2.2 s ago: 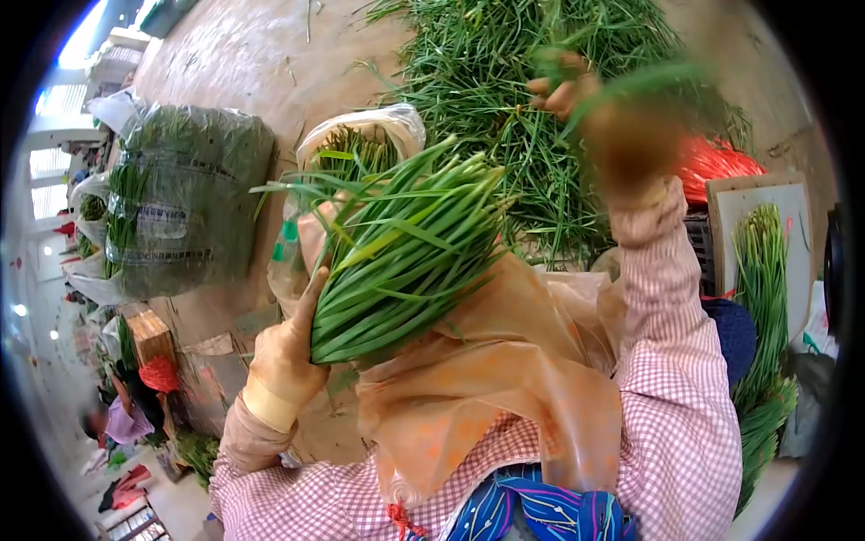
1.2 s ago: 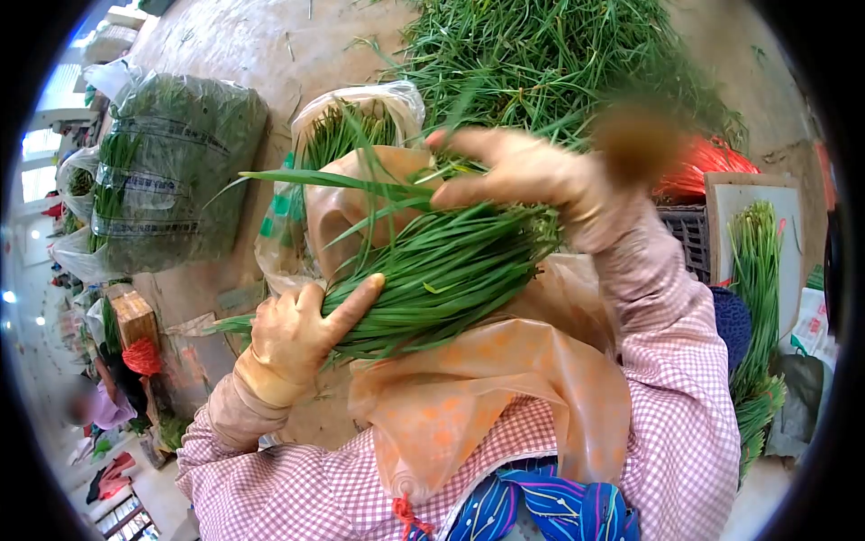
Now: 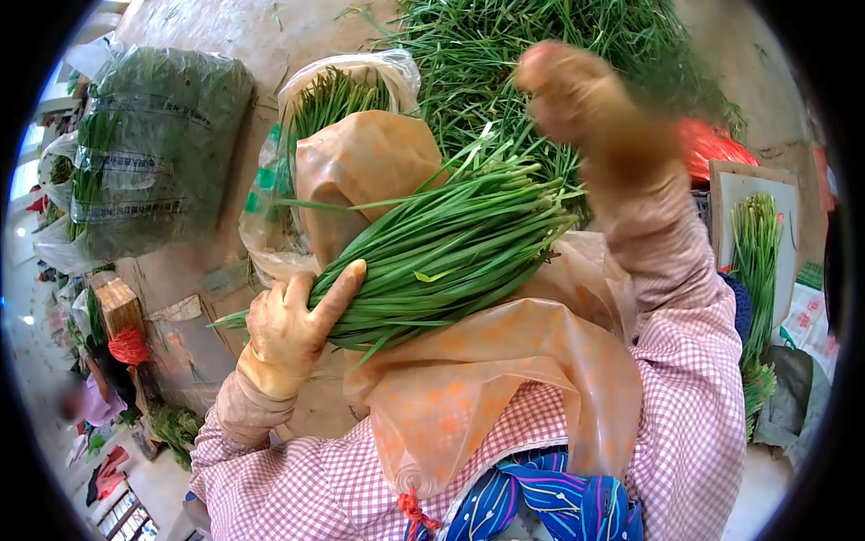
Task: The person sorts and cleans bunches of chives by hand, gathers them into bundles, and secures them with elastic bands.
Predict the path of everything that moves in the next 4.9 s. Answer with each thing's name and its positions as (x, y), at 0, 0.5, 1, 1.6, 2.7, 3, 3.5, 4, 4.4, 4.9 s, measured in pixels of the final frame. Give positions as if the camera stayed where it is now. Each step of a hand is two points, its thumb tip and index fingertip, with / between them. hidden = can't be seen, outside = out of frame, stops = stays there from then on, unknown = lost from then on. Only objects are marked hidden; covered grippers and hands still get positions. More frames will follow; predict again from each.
bunch of green chives: (432, 257) (416, 263) (441, 261) (455, 255) (450, 258) (451, 255) (447, 256) (434, 258) (421, 163) (402, 192)
left hand: (327, 300)/(364, 259) (336, 306)/(354, 249) (337, 306)/(378, 268) (338, 304)/(365, 267) (336, 302)/(363, 270) (340, 299)/(367, 264) (341, 299)/(367, 264) (308, 256)/(363, 208) (303, 237)/(308, 162) (315, 282)/(329, 255)
right hand: (533, 59)/(518, 80) (420, 269)/(437, 254) (435, 181)/(451, 142) (543, 123)/(527, 125) (602, 103)/(609, 109) (492, 172)/(477, 167) (532, 119)/(531, 121) (464, 161)/(462, 179) (673, 78)/(653, 85) (566, 70)/(552, 79)

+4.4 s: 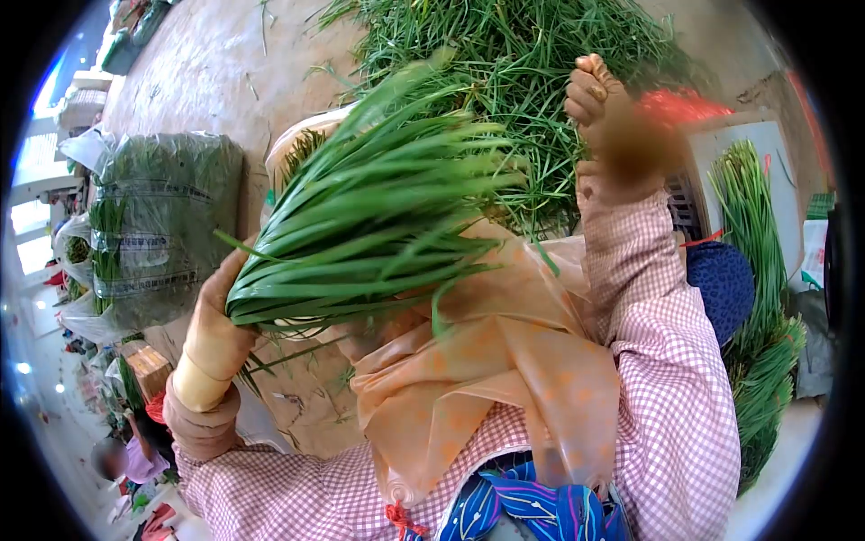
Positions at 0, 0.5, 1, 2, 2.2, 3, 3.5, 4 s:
bunch of green chives: (368, 216) (373, 240) (365, 247) hidden hidden hidden hidden hidden
left hand: (282, 295)/(278, 235) (310, 330)/(321, 304) (314, 317)/(329, 290) unknown
right hand: (600, 56)/(582, 70) (477, 92)/(470, 104) (381, 184)/(382, 180) (429, 102)/(420, 110) (350, 185)/(342, 169) (385, 126)/(390, 126) (373, 174)/(397, 151) (387, 306)/(390, 296)

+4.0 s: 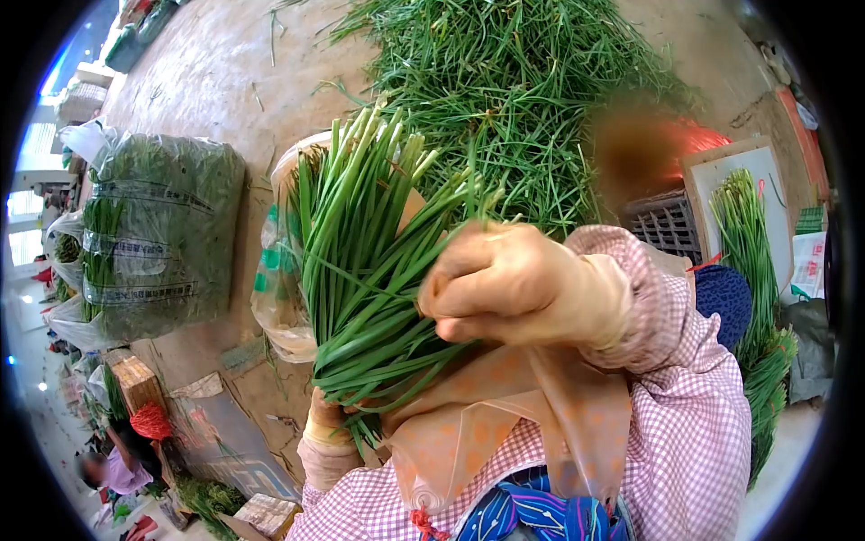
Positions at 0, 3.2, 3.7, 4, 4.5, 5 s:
right hand: (449, 334)/(450, 323) (513, 89)/(506, 83) (535, 50)/(546, 50) (449, 139)/(431, 116) (386, 99)/(369, 62) (499, 84)/(487, 76)

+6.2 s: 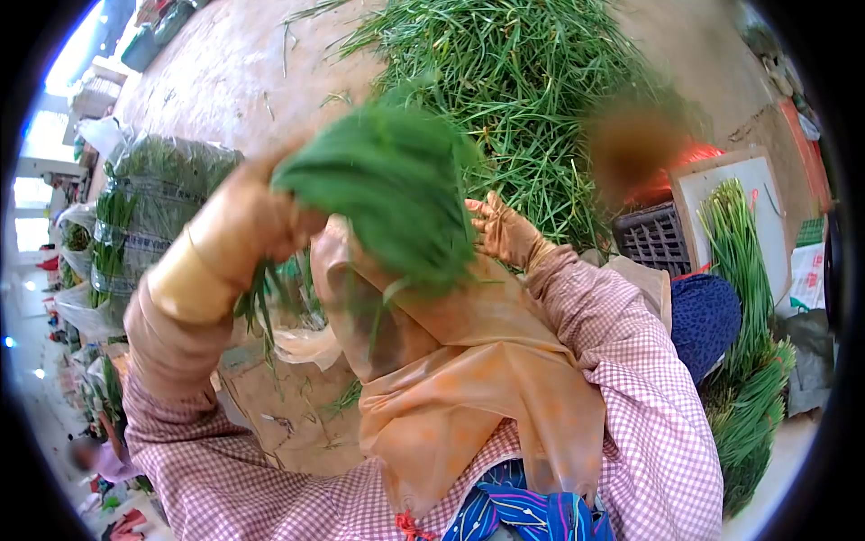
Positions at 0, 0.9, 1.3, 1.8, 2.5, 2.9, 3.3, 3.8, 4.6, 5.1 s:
bunch of green chives: (389, 183) (375, 264) (377, 276) (374, 267) (369, 273) (363, 271) (362, 276) (365, 283) (375, 283) (373, 284)
left hand: (313, 171)/(325, 163) (328, 380)/(357, 361) (331, 385)/(353, 372) (335, 385)/(355, 373) (328, 381)/(354, 381) (332, 381)/(357, 372) (335, 381)/(359, 369) (344, 385)/(366, 367) (365, 385)/(380, 356) (380, 383)/(385, 345)
right hand: (489, 194)/(460, 207) (574, 105)/(562, 114) (475, 189)/(474, 199) (491, 253)/(480, 254) (494, 237)/(494, 243) (428, 231)/(437, 199) (461, 201)/(459, 197) (474, 310)/(475, 295) (530, 210)/(528, 212) (391, 231)/(380, 212)

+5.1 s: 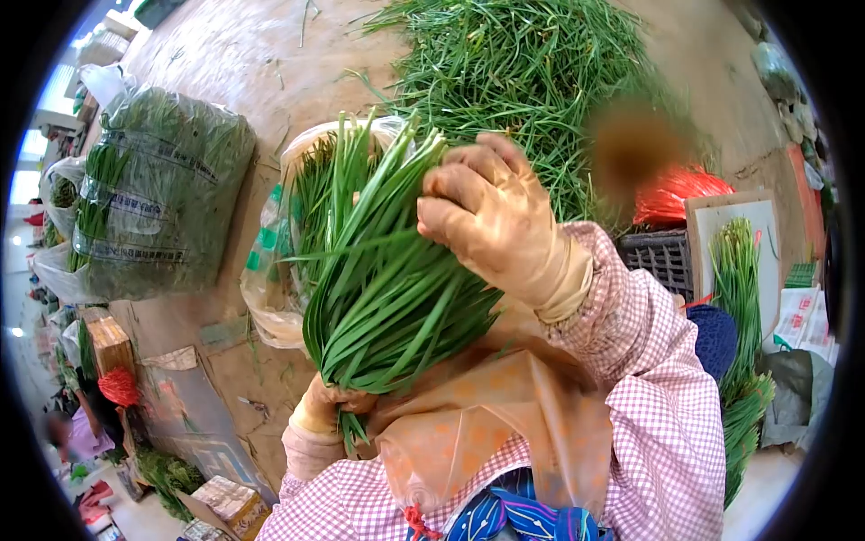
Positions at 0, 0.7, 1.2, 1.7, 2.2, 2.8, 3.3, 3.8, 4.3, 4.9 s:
bunch of green chives: (389, 277) (397, 288) (391, 216) (502, 235) (485, 309) (562, 343) (554, 338) (549, 343) (544, 343) (526, 336)
left hand: (388, 385)/(395, 344) (349, 393)/(352, 348) (286, 229)/(311, 189) (372, 303)/(403, 210) (369, 441)/(383, 375) (570, 359)/(560, 268) (557, 367)/(547, 283) (552, 369)/(545, 286) (552, 371)/(545, 289) (522, 354)/(517, 285)
right hand: (433, 225)/(428, 203) (448, 230)/(428, 198) (560, 186)/(546, 189) (517, 196)/(460, 196) (548, 186)/(471, 179) (630, 214)/(578, 219) (613, 285)/(598, 300) (689, 251)/(661, 253) (648, 275)/(631, 286) (608, 297)/(597, 292)

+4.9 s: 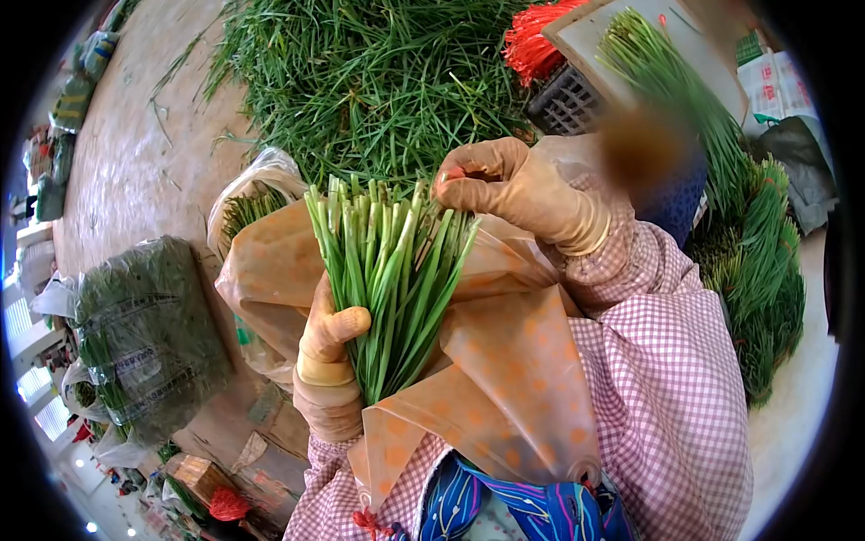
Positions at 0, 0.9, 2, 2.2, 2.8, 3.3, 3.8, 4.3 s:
bunch of green chives: (392, 287) (387, 280) (395, 279) (390, 286) (392, 291) (371, 286) (499, 123) (524, 148)
left hand: (364, 316)/(376, 240) (361, 312)/(376, 238) (373, 305)/(384, 223) (379, 311)/(389, 220) (418, 316)/(393, 232) (360, 348)/(386, 243) (286, 286)/(293, 264) (341, 236)/(357, 231)
right hand: (441, 200)/(437, 200) (445, 163)/(428, 137) (464, 28)/(436, 40) (425, 69)/(374, 70) (443, 222)/(386, 158) (374, 60)/(346, 29) outside outside

